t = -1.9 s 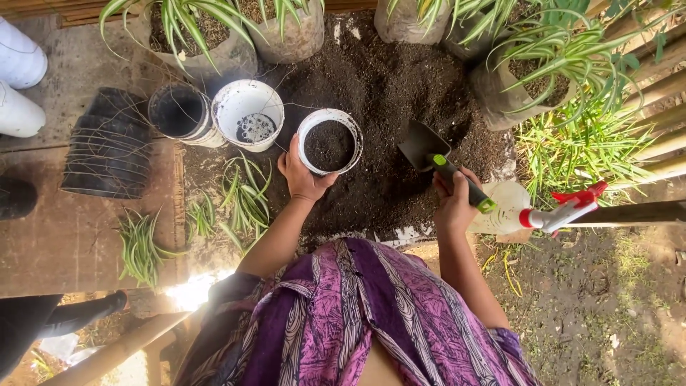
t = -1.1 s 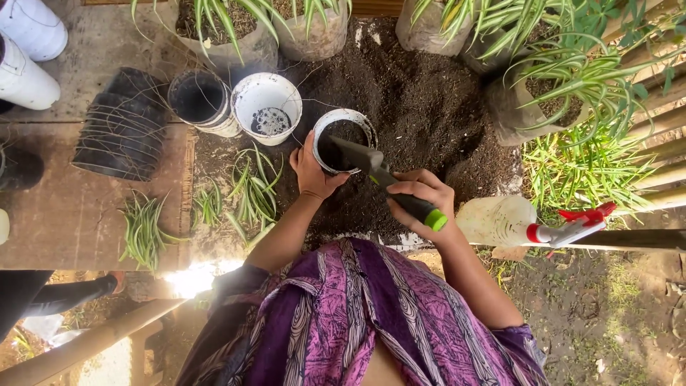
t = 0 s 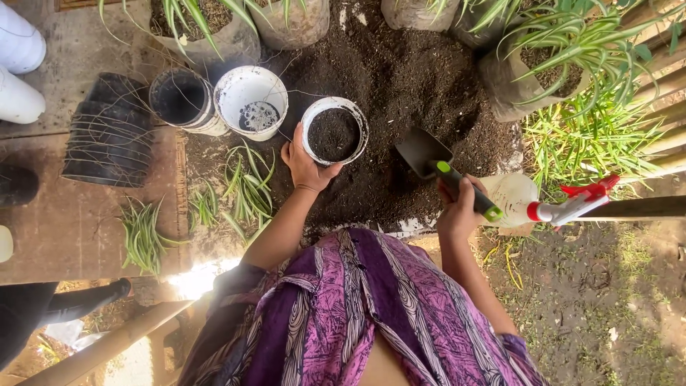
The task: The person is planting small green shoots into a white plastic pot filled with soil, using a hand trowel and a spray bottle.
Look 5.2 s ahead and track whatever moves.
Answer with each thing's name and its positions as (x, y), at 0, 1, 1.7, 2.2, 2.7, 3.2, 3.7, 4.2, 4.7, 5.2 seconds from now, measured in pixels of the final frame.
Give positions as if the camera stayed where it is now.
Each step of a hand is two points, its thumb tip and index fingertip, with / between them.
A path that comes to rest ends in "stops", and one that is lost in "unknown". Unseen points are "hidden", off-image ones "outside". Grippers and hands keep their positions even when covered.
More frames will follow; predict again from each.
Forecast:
hand trowel with black and green handle: (444, 168) (384, 140) (365, 145) (459, 163) (439, 154) (406, 150) (371, 160) (428, 128) (440, 166) (435, 153)
right hand: (466, 177)/(470, 175) (390, 143)/(393, 135) (370, 150)/(372, 140) (481, 166)/(488, 162) (461, 165)/(465, 163) (412, 168)/(421, 157) (378, 174)/(381, 164) (440, 135)/(446, 130) (458, 177)/(463, 173) (465, 164)/(469, 158)

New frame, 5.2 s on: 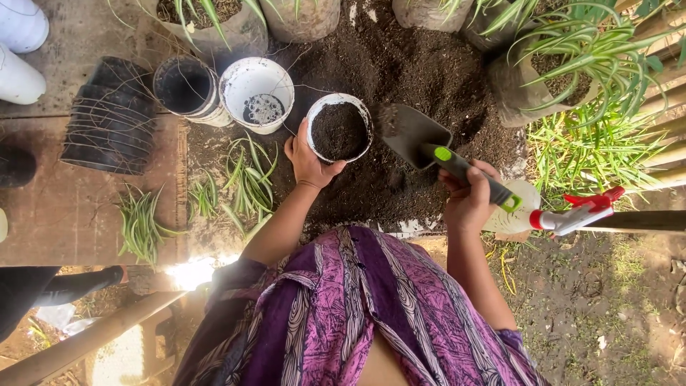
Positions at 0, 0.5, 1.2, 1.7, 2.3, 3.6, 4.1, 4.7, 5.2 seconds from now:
hand trowel with black and green handle: (444, 154) (381, 157) (386, 146) (454, 166) (452, 165) (389, 147) (369, 150) (443, 139) (443, 169)
right hand: (474, 168)/(478, 162) (390, 173)/(395, 160) (395, 159)/(400, 151) (463, 178)/(471, 172) (475, 178)/(478, 177) (398, 160)/(402, 155) (376, 164)/(377, 157) (454, 156)/(461, 149) (452, 180)/(460, 174)

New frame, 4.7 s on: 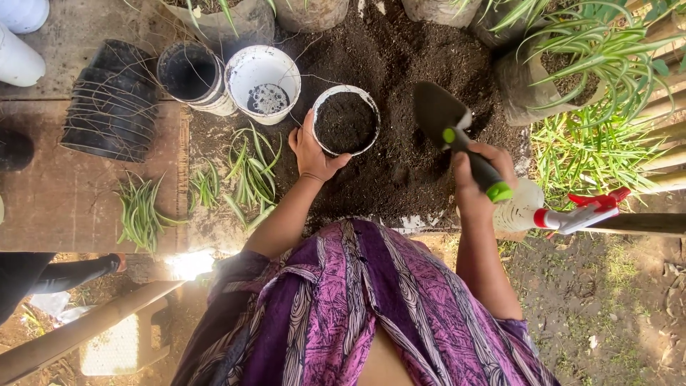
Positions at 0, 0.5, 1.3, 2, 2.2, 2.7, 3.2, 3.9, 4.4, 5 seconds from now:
hand trowel with black and green handle: (452, 135) (450, 166) (409, 145) (385, 152) (402, 153) (453, 170) (427, 152) (456, 125) (431, 129) (432, 127)
small green shoot: hidden hidden hidden hidden hidden hidden hidden hidden (237, 139) (288, 112)
left hand: (356, 156)/(309, 106) (358, 157)/(311, 107) (358, 157)/(311, 107) (358, 157)/(312, 107) (358, 156)/(311, 106) (357, 158)/(311, 109) (304, 163)/(270, 136) (241, 174)/(234, 166) (253, 150)/(250, 147) (303, 127)/(305, 120)
right hand: (463, 153)/(471, 146) (459, 177)/(467, 171) (418, 161)/(426, 152) (396, 164)/(402, 155) (415, 167)/(422, 156) (475, 176)/(481, 171) (439, 171)/(450, 163) (440, 151)/(446, 141) (419, 151)/(418, 132) (335, 153)/(324, 126)

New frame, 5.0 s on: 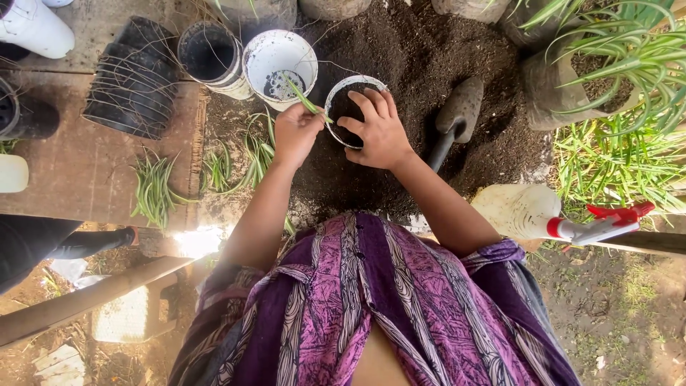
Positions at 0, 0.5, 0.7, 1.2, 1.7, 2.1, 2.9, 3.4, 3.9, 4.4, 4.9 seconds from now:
small green shoot: (307, 102) (319, 106) (328, 107) (338, 103) (339, 102) (338, 98) (331, 101) stops
small green shoot: hidden hidden hidden hidden hidden hidden hidden (244, 120) (315, 143) (298, 106) (308, 94)
left hand: (321, 119)/(322, 112) (328, 120)/(328, 114) (333, 121)/(330, 117) (338, 120)/(330, 120) (341, 122)/(331, 125) (344, 115)/(337, 122) (274, 139)/(265, 137) (252, 124)/(253, 120) (337, 161)/(337, 145) (305, 112)/(307, 103) (315, 99)/(317, 89)
right hand: (350, 148)/(342, 119) (349, 146)/(350, 125) (348, 145)/(351, 125) (349, 147)/(350, 125) (347, 152)/(358, 108) (345, 158)/(355, 115) (356, 155)/(366, 123) (362, 154)/(369, 130) (342, 160)/(341, 152) (346, 149)/(358, 100) (347, 150)/(361, 111)

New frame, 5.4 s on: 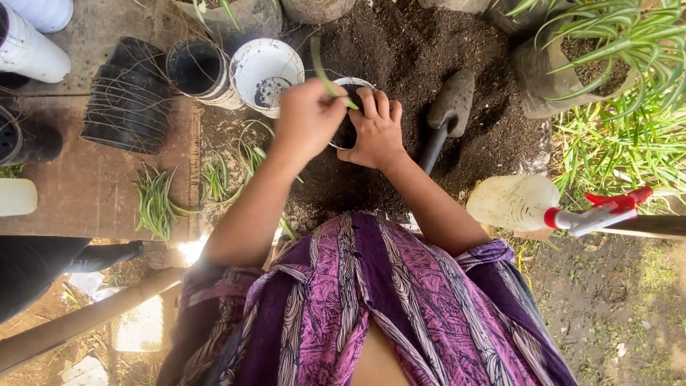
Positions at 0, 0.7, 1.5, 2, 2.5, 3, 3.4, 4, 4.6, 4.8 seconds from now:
small green shoot: (324, 77) (350, 76) (348, 78) (348, 76) (349, 83) stops
small green shoot: hidden hidden hidden hidden hidden (275, 158) (308, 154) (339, 167) (336, 156) (346, 151)
left hand: (343, 101)/(347, 95) (349, 97)/(344, 96) (347, 99)/(342, 98) (350, 98)/(343, 96) (266, 155)/(264, 150) (291, 169)/(286, 174) (323, 158)/(320, 151) (347, 169)/(345, 160) (337, 143)/(338, 145) (344, 137)/(347, 139)
right hand: (345, 149)/(356, 115) (348, 153)/(353, 109) (356, 139)/(377, 107) (344, 147)/(355, 115) (385, 141)/(381, 136) (379, 149)/(375, 151) (346, 171)/(344, 158) (361, 167)/(356, 161) (362, 152)/(363, 134) (360, 151)/(361, 130)

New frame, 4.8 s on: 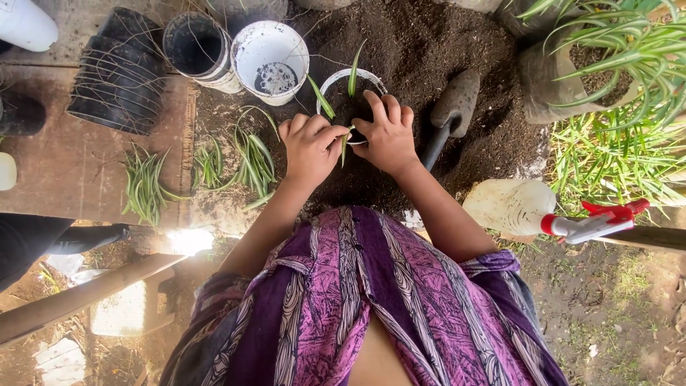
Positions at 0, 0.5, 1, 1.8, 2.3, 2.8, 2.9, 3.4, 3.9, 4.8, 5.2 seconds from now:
small green shoot: hidden hidden hidden hidden hidden (258, 106) (261, 114) (334, 108) (331, 105) (350, 116) (354, 114)
left hand: (343, 129)/(346, 132) (340, 123)/(345, 129) (344, 127)/(346, 131) (274, 127)/(270, 122) (264, 126)/(251, 119) (265, 119)/(263, 118) (261, 121)/(262, 117) (337, 132)/(342, 126) (332, 105)/(333, 94) (346, 108)/(352, 88) (345, 107)/(351, 93)
right hand: (357, 144)/(360, 122) (357, 144)/(362, 123) (360, 149)/(372, 114) (362, 151)/(373, 113) (374, 156)/(374, 124) (377, 152)/(378, 125) (377, 151)/(380, 125) (348, 143)/(346, 129) (353, 153)/(364, 111) (359, 147)/(365, 116) (360, 143)/(362, 111)

